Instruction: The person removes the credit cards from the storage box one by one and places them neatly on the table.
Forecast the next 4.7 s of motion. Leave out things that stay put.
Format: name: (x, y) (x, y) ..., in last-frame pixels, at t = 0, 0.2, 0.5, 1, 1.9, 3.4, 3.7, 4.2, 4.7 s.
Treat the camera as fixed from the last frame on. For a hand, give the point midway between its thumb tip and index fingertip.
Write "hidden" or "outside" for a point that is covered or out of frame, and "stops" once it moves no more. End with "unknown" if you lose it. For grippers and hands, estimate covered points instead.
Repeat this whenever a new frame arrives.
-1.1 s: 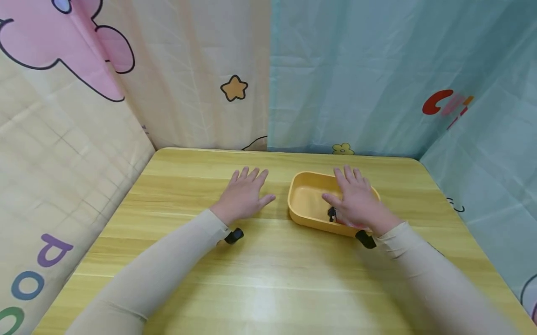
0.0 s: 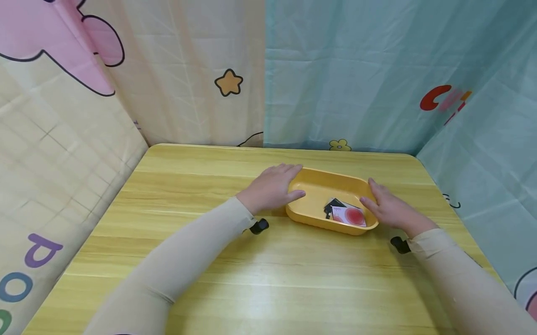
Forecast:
left hand: (302, 180) (312, 184) (322, 190) (338, 195) (343, 216) (341, 213) (340, 212) stops

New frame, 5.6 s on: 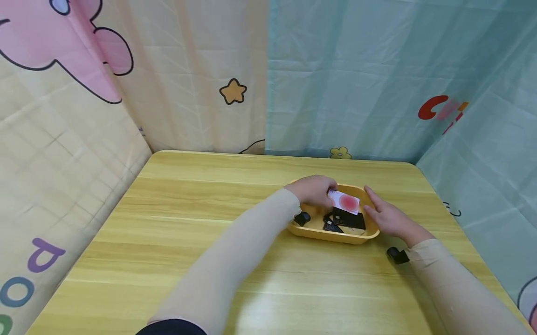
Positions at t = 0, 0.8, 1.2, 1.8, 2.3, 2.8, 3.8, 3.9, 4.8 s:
white card with red circles: (344, 202) (300, 180) (278, 179) (258, 186) (259, 190) (261, 193) stops
left hand: (334, 200) (288, 179) (267, 179) (248, 185) (250, 191) (251, 194) (252, 195) (252, 195) (271, 180)

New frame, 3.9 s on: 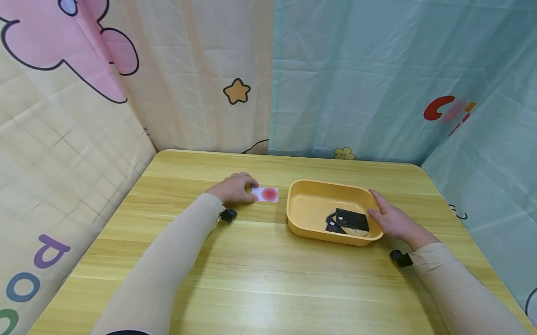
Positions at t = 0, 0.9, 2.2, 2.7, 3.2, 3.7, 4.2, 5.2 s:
left hand: (255, 195) (273, 180) (335, 197) (345, 204) (347, 218) (345, 222) (343, 220) (343, 217)

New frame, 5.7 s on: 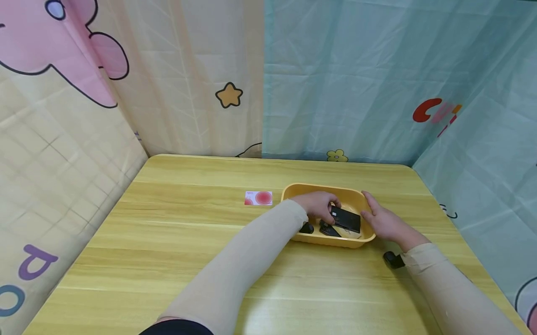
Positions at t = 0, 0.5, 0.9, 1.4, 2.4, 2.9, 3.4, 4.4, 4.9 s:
plain black chip card: (346, 220) (346, 218) (347, 217) (347, 215) (328, 191) (303, 181) (273, 178) (231, 188) (226, 196)
left hand: (337, 217) (338, 216) (340, 214) (342, 212) (321, 187) (294, 178) (263, 177) (221, 188) (218, 195)

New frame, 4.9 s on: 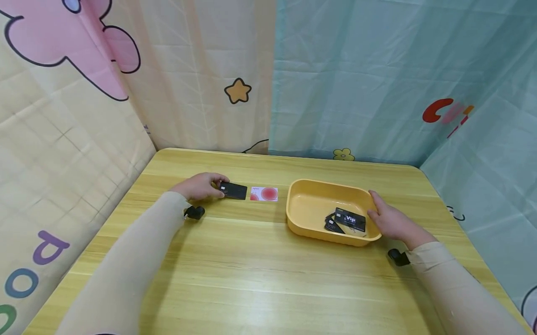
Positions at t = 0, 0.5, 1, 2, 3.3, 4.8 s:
left hand: (224, 190) (226, 193) (227, 193) (228, 193) (229, 193) (235, 175)

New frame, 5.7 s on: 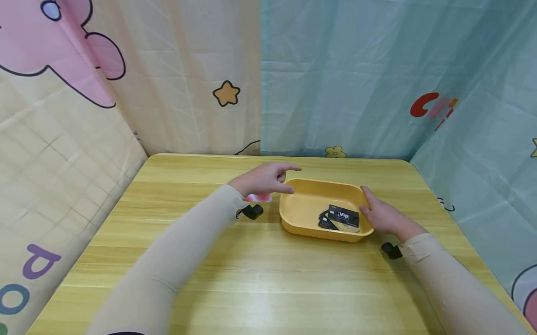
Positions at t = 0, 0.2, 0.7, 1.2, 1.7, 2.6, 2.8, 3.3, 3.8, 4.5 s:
left hand: (298, 181) (310, 186) (327, 195) (332, 203) (336, 213) (334, 216) (334, 216) (335, 215) (335, 212) (335, 210)

